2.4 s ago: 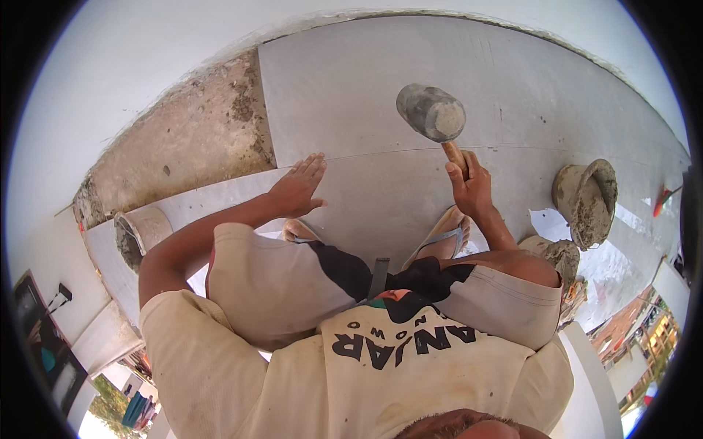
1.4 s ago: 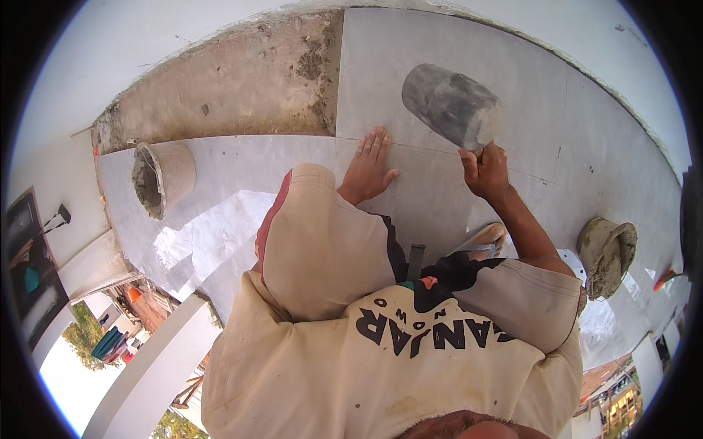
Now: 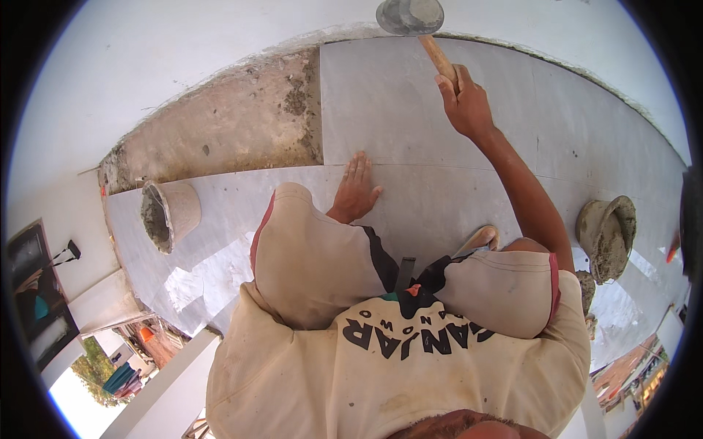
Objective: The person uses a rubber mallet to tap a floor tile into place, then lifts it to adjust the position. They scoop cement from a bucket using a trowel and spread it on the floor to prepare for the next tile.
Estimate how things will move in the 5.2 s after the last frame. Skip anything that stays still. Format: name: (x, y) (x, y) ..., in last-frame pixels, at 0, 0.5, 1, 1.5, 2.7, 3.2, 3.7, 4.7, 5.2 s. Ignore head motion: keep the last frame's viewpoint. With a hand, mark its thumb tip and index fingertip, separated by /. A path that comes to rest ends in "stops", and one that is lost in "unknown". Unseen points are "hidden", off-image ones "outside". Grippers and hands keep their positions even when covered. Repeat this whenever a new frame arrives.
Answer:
rubber mallet with wooden handle: (423, 35) (390, 62) (492, 137) (512, 138) (520, 93) (489, 107) (406, 120) (528, 144) (550, 174)
left hand: (380, 188)/(367, 159) (379, 188)/(367, 160) (413, 164)/(417, 137) unknown
right hand: (439, 76)/(451, 69) (412, 98)/(422, 94) (489, 171)/(494, 170) (504, 169)/(509, 173) (517, 122)/(522, 129) (493, 142)/(497, 141) (425, 145)/(433, 136) (535, 175)/(541, 172) (552, 205)/(558, 203)

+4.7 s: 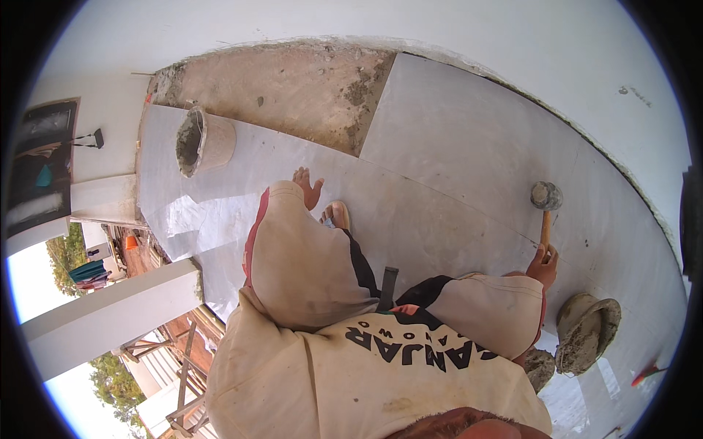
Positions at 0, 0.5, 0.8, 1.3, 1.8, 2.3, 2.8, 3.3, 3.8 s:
rubber mallet with wooden handle: (546, 214) (557, 251) (560, 260) (551, 262) stops
large grey floor tile: hidden hidden hidden hidden (381, 374) (381, 374) (381, 374) (386, 358) (389, 358)
left hand: (321, 182)/(304, 169) (312, 194)/(297, 182) (313, 192)/(304, 174) (287, 143)/(283, 130) (287, 138)/(284, 133) (294, 131)/(292, 129) (290, 140)/(289, 136) (367, 132)/(375, 117) (406, 215)/(420, 201)
right hand: (542, 245)/(549, 245) (548, 279)/(555, 281) (541, 276)/(550, 276) (478, 260)/(486, 261) (410, 260)/(417, 262) (377, 213)/(381, 213) (437, 300)/(441, 302) (457, 382)/(460, 390) (456, 390)/(450, 397)

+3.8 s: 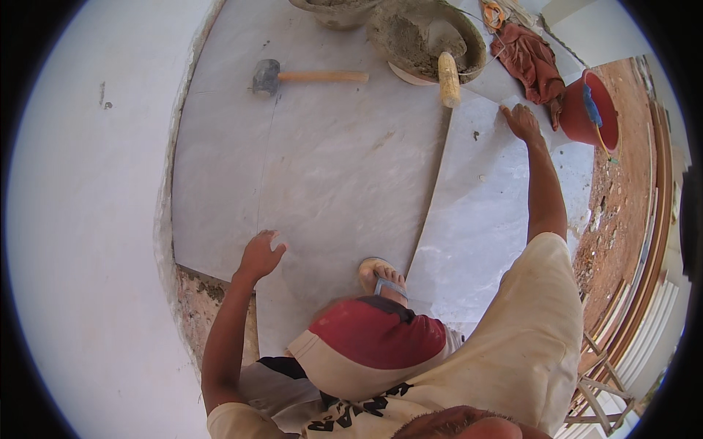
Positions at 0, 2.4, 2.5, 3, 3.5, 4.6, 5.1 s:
large grey floor tile: (489, 209) (177, 394) (185, 387) (158, 401) (173, 434) (225, 356) (227, 343)

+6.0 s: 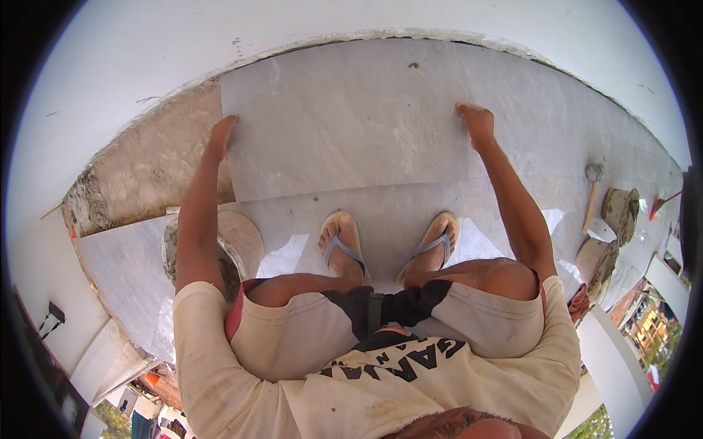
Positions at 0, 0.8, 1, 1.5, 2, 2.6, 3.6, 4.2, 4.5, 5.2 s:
right hand: (458, 106)/(458, 111) (458, 106)/(457, 108) (459, 107)/(459, 113) (461, 109)/(463, 114) (460, 111)/(465, 116) (461, 117)/(462, 115) (462, 126)/(465, 117) (463, 132)/(465, 122) stops

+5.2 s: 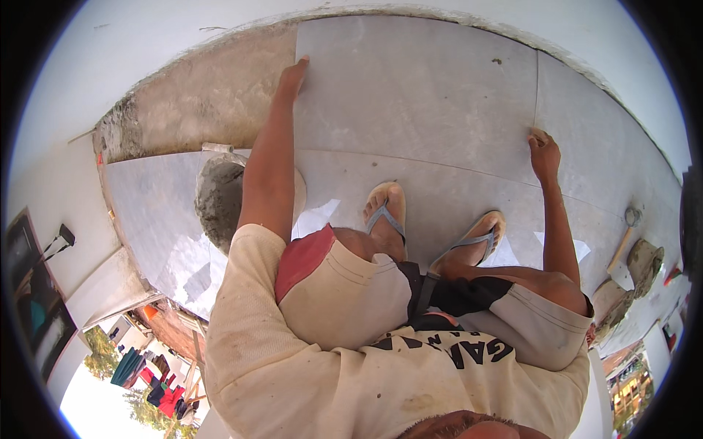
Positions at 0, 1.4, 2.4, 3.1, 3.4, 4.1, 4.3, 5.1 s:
large grey floor tile: (420, 92) (421, 87) (425, 93) (444, 111) (507, 153) (563, 225) (562, 234) (559, 231)
left hand: (308, 55)/(304, 67) (301, 54)/(299, 67) (300, 54)/(294, 68) (298, 59)/(294, 72) (395, 60)/(380, 62) (567, 144)/(554, 122) (574, 160)/(563, 138) (564, 153)/(557, 135)
right hand: (532, 136)/(535, 131) (531, 138)/(533, 133) (530, 136)/(532, 137) (551, 176)/(547, 178) (580, 238)/(574, 239) (551, 298)/(546, 295) (544, 303)/(540, 300) (541, 300)/(537, 302)

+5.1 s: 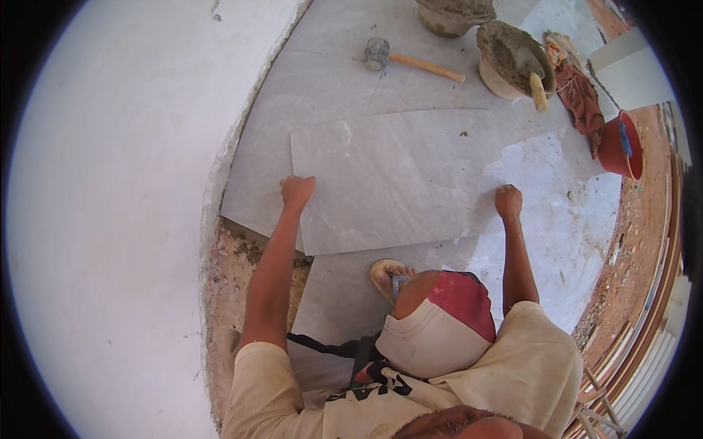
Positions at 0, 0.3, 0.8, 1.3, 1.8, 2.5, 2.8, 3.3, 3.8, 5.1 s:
cement-caked orange bucket: (513, 61) (513, 61) (513, 61) (513, 61) (512, 66) (333, 208) (259, 259) (247, 307) (258, 300) (215, 334)
trowel with wooden handle: (534, 77) (534, 77) (538, 75) (571, 56) (546, 11) (260, 105) (118, 340) (187, 338) (227, 291) (203, 313)
left hand: (308, 183)/(299, 184) (311, 183)/(301, 184) (294, 186)/(284, 189) (246, 225)/(236, 226) (221, 297)/(212, 296) (278, 285)/(287, 283) (260, 279)/(273, 265) (221, 341)/(227, 323) (225, 333)/(233, 336) (192, 388)/(185, 377)
right hand: (501, 187)/(506, 189) (503, 183)/(507, 187) (541, 75)/(537, 82) (564, 71)/(558, 73) (541, 27)/(539, 29) (328, 137)/(321, 120) (155, 352)/(155, 325) (220, 349)/(218, 336) (254, 305)/(253, 296) (230, 329)/(229, 325)

